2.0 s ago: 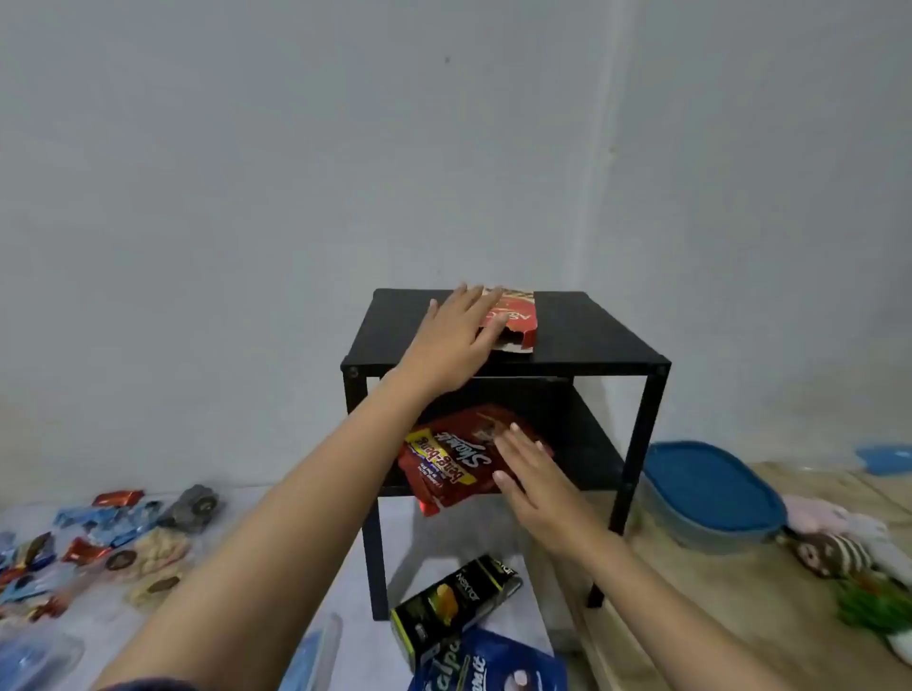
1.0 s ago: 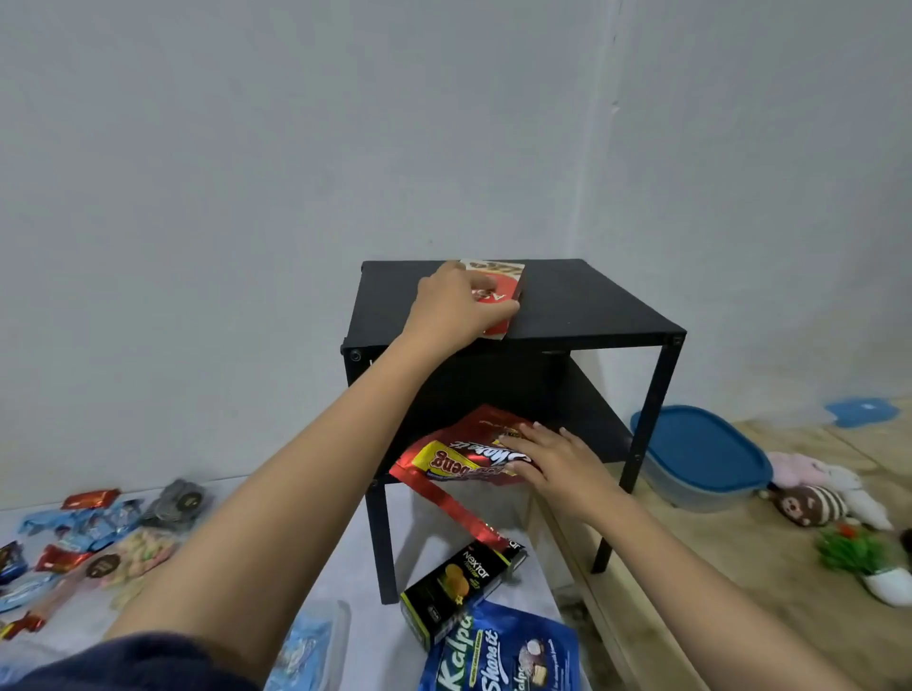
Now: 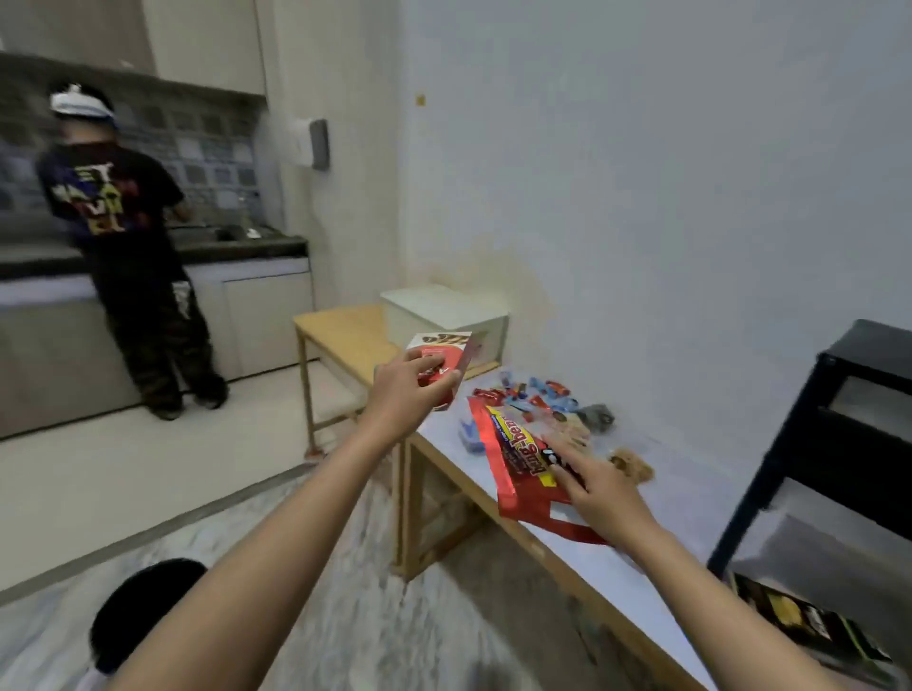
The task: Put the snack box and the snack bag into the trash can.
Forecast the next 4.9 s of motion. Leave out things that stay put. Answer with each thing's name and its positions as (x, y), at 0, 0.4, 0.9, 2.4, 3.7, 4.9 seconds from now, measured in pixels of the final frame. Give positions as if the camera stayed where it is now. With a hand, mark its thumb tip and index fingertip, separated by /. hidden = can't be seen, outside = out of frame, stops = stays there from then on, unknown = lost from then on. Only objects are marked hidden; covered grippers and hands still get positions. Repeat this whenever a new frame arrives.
red and white snack box: (439, 365) (170, 432) (103, 522) hidden hidden hidden
red Beng-Beng snack bag: (530, 467) (307, 457) (203, 494) (143, 563) stops
left hand: (459, 372)/(444, 362) (187, 426)/(183, 428) (109, 510)/(118, 513) (107, 474)/(88, 487) (552, 483)/(549, 474) (786, 644)/(825, 621)
right hand: (550, 465)/(536, 433) (321, 441)/(314, 424) (215, 477)/(213, 475) (173, 456)/(174, 455) (668, 568)/(660, 562) outside

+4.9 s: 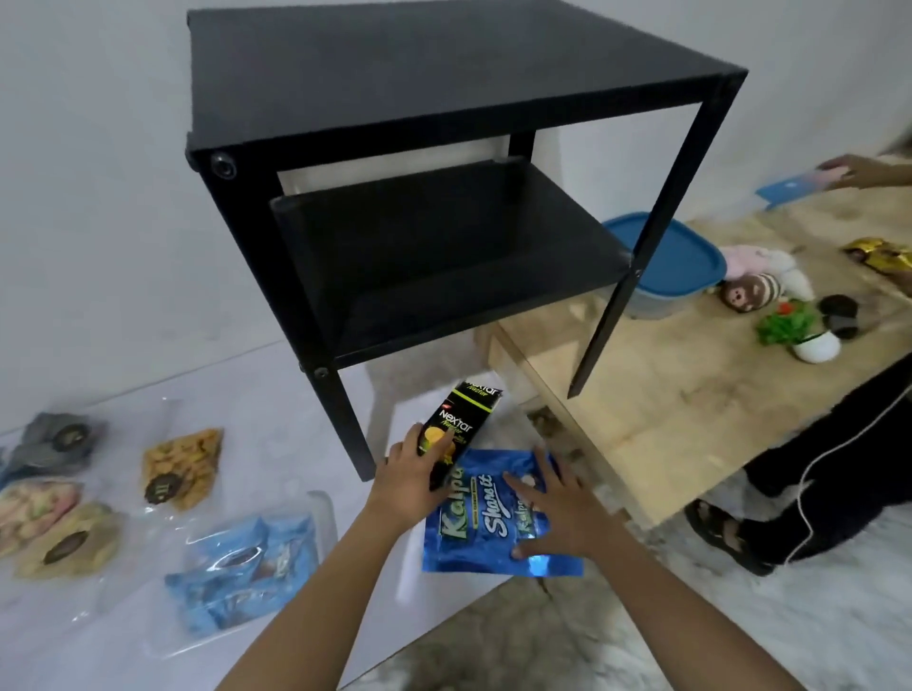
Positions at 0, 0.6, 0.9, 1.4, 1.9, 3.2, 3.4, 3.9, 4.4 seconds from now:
black Nextar snack box: (453, 427) (456, 476) (462, 575) outside hidden outside outside outside outside
blue Kalpa snack bag: (494, 513) (528, 562) (599, 645) outside hidden outside outside outside outside
left hand: (454, 482)/(449, 423) (464, 522)/(445, 464) (480, 617)/(441, 543) outside unknown
right hand: (513, 554)/(504, 468) (554, 558)/(526, 528) (617, 623)/(564, 564) outside unknown

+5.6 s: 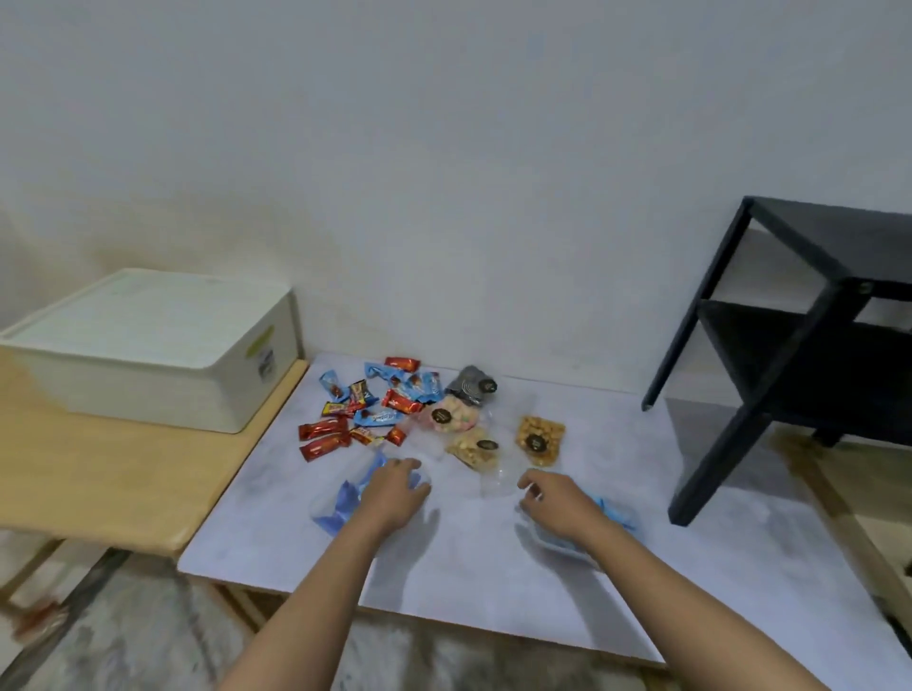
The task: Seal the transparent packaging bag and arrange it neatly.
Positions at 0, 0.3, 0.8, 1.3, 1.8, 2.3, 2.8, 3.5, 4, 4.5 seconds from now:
clear bag of pastel candies: (450, 416) (450, 416) (435, 413) (473, 377) (483, 354) (492, 352) (487, 351) (476, 357) (473, 366) (465, 368)
left hand: (427, 483)/(417, 464) (413, 411)/(397, 404) (413, 408)/(414, 410) (443, 356)/(445, 356) (465, 317)/(469, 310) (476, 296)/(483, 299) (480, 300)/(484, 302) (476, 306)/(480, 308) (472, 318)/(476, 321) (467, 322)/(470, 325)
right hand: (524, 499)/(517, 487) (472, 432)/(463, 427) (430, 429)/(423, 389) (482, 363)/(486, 368) (513, 332)/(511, 324) (534, 318)/(532, 324) (527, 319)/(524, 320) (512, 325)/(508, 328) (498, 329)/(498, 336) (489, 331)/(484, 333)

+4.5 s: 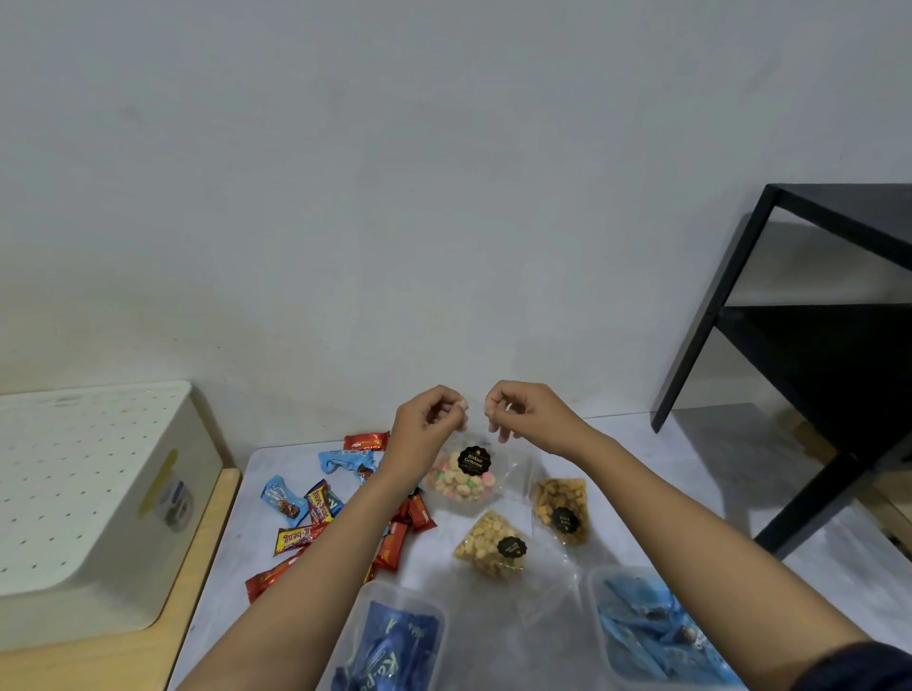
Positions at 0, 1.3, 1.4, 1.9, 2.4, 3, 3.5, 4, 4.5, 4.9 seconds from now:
clear bag of pastel candies: (469, 466) (486, 469) (479, 464) (471, 461) (468, 478) (452, 492) (428, 531) (439, 538) (437, 548) (440, 547)
left hand: (461, 407)/(467, 412) (463, 410)/(473, 413) (461, 408)/(471, 411) (458, 408)/(462, 411) (460, 420)/(461, 426) (442, 445)/(445, 446) (417, 481)/(421, 489) (434, 487)/(414, 481) (435, 503)/(438, 509) (436, 507)/(442, 510)
right hand: (493, 414)/(489, 420) (486, 411)/(491, 419) (481, 406)/(487, 416) (512, 420)/(508, 419) (488, 426)/(489, 433) (500, 455)/(489, 457) (446, 499)/(444, 502) (458, 505)/(458, 509) (447, 520)/(447, 514) (458, 509)/(454, 520)

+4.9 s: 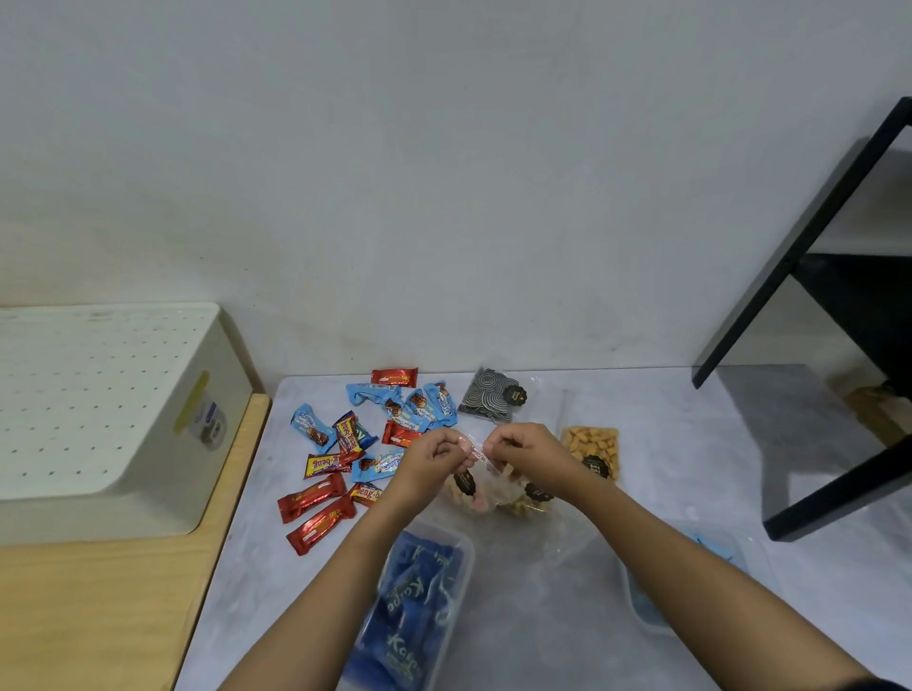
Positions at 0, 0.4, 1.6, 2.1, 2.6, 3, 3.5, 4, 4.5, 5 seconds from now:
clear bag of pastel candies: (469, 486) (468, 482) (468, 479) (469, 474) (492, 429) (623, 383) (633, 368) (626, 359) stops
clear bag of pale yellow snacks: (529, 500) (529, 500) (529, 500) (529, 500) (529, 500) (529, 500) (529, 500) (529, 500) (532, 504) (505, 483)
left hand: (466, 447)/(472, 450) (469, 444)/(477, 446) (478, 451)/(485, 457) (478, 441)/(486, 448) (469, 417)/(449, 373) (597, 371)/(587, 329) (614, 364)/(605, 328) (604, 376)/(606, 356) (552, 497)/(555, 477) (515, 454)/(507, 454)
right hand: (489, 450)/(486, 461) (491, 451)/(483, 451) (496, 453)/(493, 454) (491, 465)/(490, 441) (536, 394)/(534, 381) (671, 344)/(677, 334) (671, 325)/(675, 321) (668, 342)/(677, 330) (572, 508)/(577, 496) (549, 475)/(556, 469)

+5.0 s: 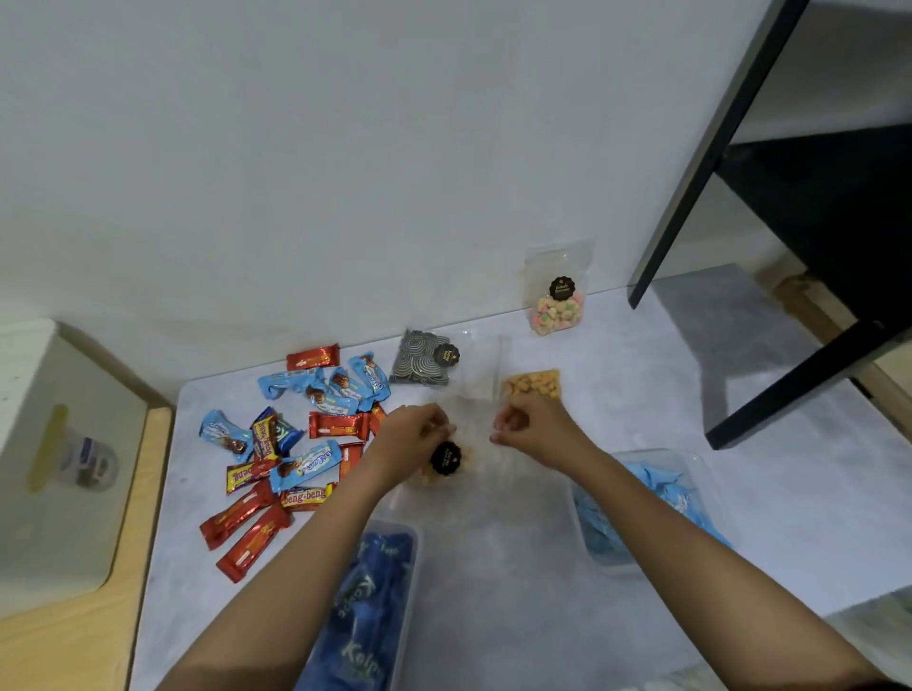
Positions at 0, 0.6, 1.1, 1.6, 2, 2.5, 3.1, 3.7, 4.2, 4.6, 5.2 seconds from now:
clear bag of pale yellow snacks: (446, 456) (434, 455) (436, 447) (431, 451) (434, 459) (430, 466) (427, 468) (431, 472) (442, 476) stops
left hand: (452, 423)/(445, 423) (409, 432)/(412, 431) (411, 430)/(410, 420) (389, 400)/(393, 398) (393, 409)/(398, 409) (391, 409)/(398, 416) (387, 413)/(395, 421) (395, 415)/(403, 422) (409, 420)/(415, 423) stops
right hand: (490, 440)/(495, 432) (478, 410)/(478, 409) (488, 386)/(480, 397) (473, 400)/(474, 409) (473, 406)/(472, 415) (456, 418)/(461, 425) (442, 417)/(443, 422) (433, 422)/(433, 425) (439, 425)/(440, 432) (434, 425)/(436, 431) (421, 426)/(435, 430)

